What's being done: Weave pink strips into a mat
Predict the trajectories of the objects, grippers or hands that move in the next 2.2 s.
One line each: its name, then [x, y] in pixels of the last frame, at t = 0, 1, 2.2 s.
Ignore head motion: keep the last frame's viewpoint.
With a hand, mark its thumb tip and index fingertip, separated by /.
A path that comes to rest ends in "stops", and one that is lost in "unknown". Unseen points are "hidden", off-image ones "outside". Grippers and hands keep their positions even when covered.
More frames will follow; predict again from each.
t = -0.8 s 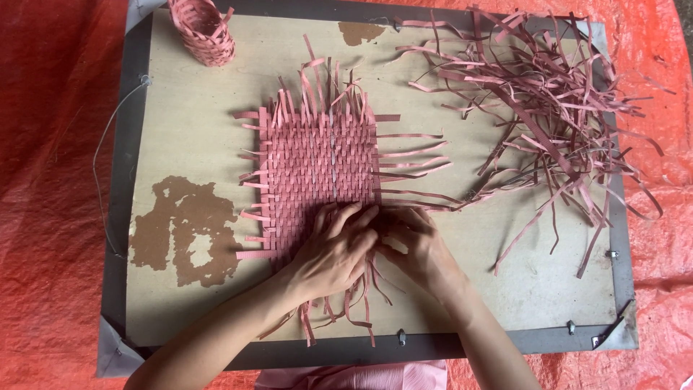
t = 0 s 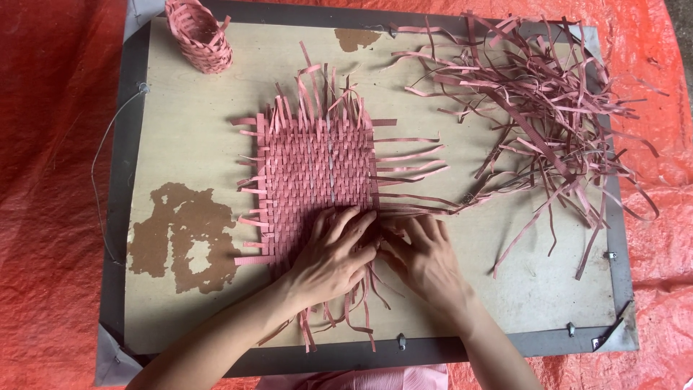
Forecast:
thin pink weaving strip: [378, 224] [378, 219] [405, 222]
right hand: [378, 251]/[385, 239] [383, 226]/[381, 223] [434, 231]/[426, 231]

